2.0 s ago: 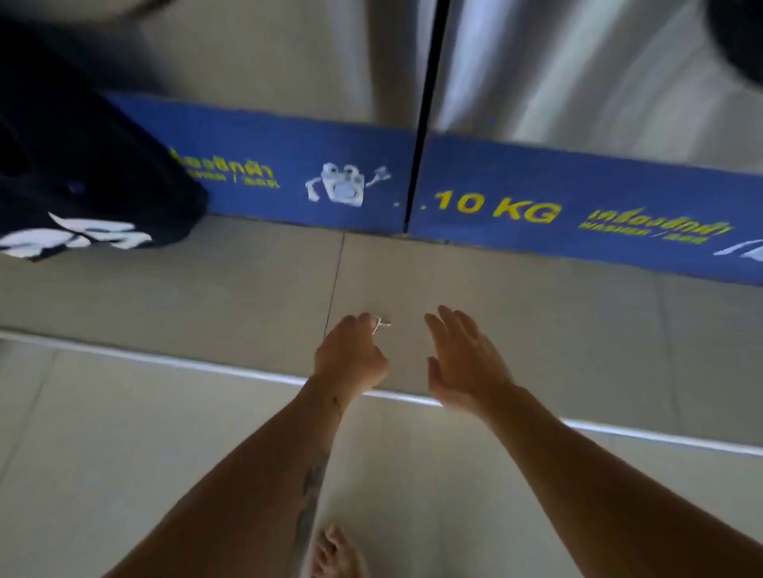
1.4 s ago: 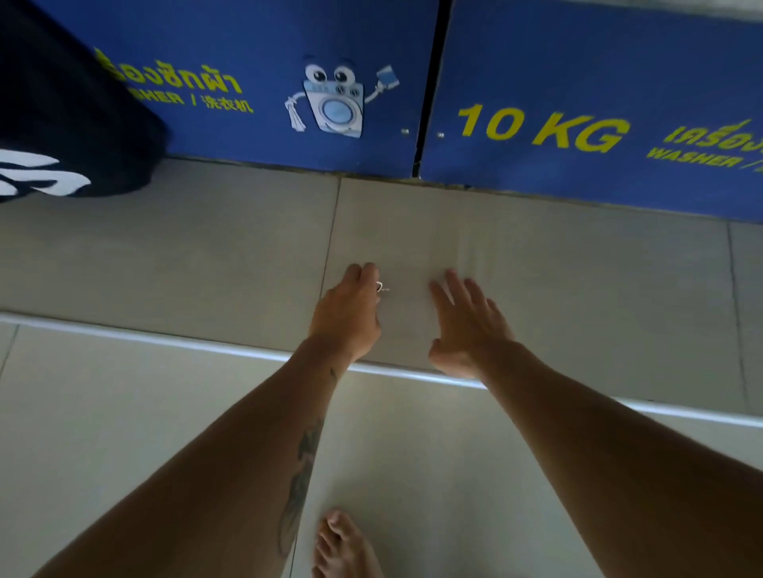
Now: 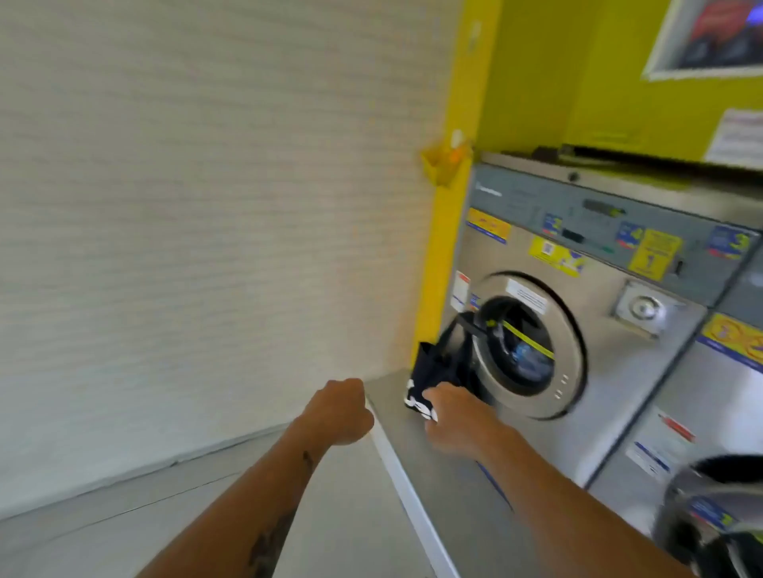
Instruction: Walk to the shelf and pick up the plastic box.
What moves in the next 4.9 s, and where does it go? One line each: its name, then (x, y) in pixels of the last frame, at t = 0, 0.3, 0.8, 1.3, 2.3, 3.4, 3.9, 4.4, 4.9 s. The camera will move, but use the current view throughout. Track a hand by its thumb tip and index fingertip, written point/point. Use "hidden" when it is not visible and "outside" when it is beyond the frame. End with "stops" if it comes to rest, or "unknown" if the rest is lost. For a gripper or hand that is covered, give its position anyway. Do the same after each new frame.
left hand: (357, 410)/(360, 401) (71, 442)/(108, 423) outside unknown
right hand: (431, 420)/(428, 399) (206, 413)/(207, 375) outside outside unknown

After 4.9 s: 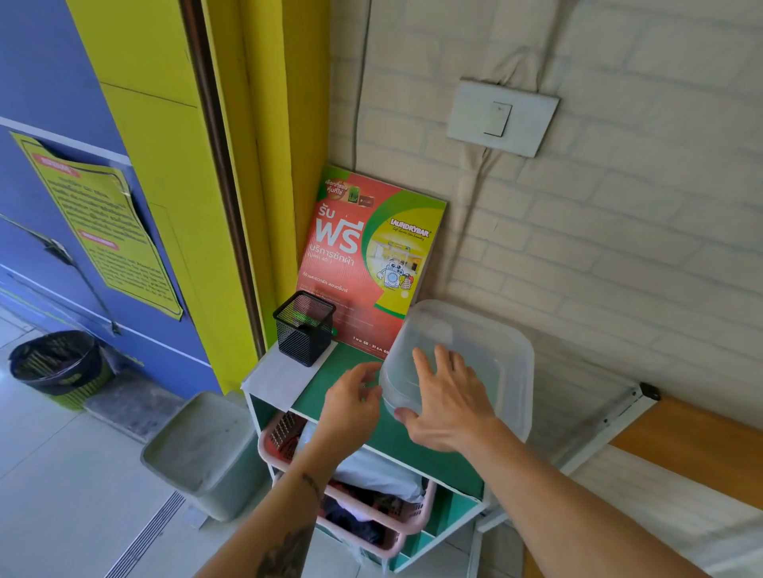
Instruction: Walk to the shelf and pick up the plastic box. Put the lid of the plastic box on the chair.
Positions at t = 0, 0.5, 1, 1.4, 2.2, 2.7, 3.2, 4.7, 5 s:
clear plastic lid: (461, 369) (461, 367) (459, 367) (460, 360) (460, 366) (464, 366) (552, 394) outside outside
left hand: (374, 389)/(384, 368) (379, 397)/(392, 366) (382, 395)/(390, 362) (380, 395)/(388, 362) (430, 350)/(416, 315) (441, 359)/(429, 320) (527, 397)/(508, 341) outside/(590, 575) outside/(620, 558)
right hand: (395, 409)/(419, 350) (394, 402)/(419, 346) (393, 395)/(413, 338) (399, 377)/(426, 356) (502, 381)/(526, 343) (499, 379)/(513, 350) (607, 415)/(619, 383) outside outside

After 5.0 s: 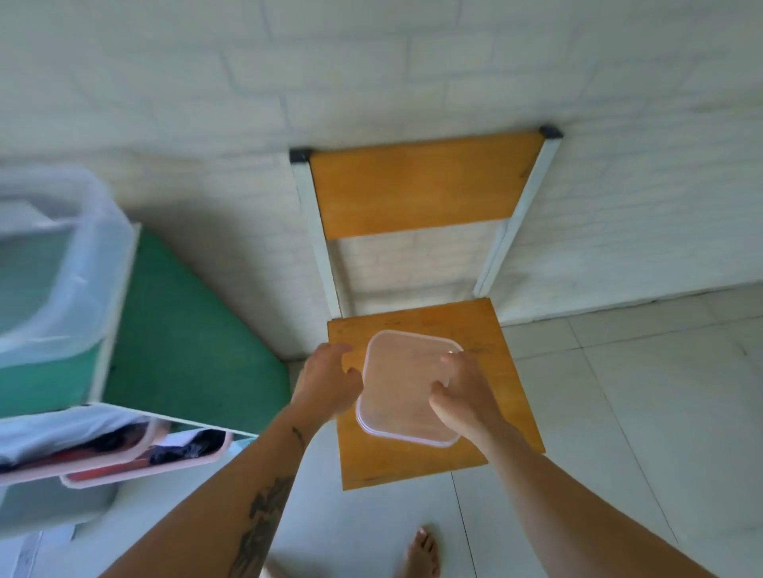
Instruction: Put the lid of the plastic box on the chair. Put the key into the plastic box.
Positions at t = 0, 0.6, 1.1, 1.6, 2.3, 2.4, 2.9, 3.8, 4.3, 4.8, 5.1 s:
small bunch of keys: outside outside hidden hidden outside outside outside (25, 293) stops
left hand: (347, 368)/(350, 343) (66, 313)/(115, 280) outside outside outside outside outside outside outside/(4, 242) (353, 378)/(363, 360) (389, 397)/(380, 365)
right hand: (436, 380)/(439, 355) (212, 293)/(222, 230) outside outside outside outside outside outside (180, 322)/(194, 279) (436, 417)/(453, 381) (431, 415)/(449, 386)

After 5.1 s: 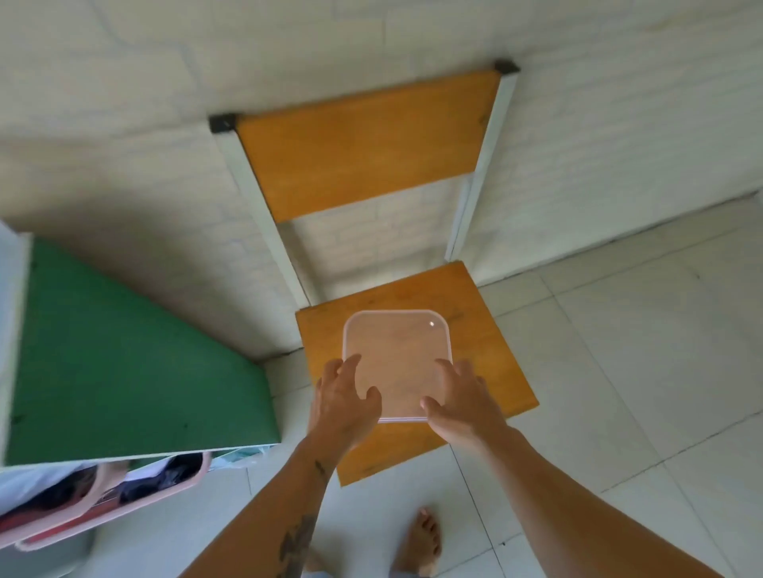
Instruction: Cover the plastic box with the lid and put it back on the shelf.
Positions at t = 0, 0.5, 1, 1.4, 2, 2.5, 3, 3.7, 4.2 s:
clear plastic lid: (397, 364) (398, 366) (393, 338) (271, 237) outside outside outside outside outside
left hand: (374, 382)/(359, 350) (375, 390)/(364, 355) (334, 341)/(318, 290) (114, 263)/(35, 156) outside outside outside outside outside
right hand: (421, 393)/(436, 358) (414, 380)/(430, 355) (432, 353)/(450, 316) (321, 254)/(355, 183) outside outside outside outside outside

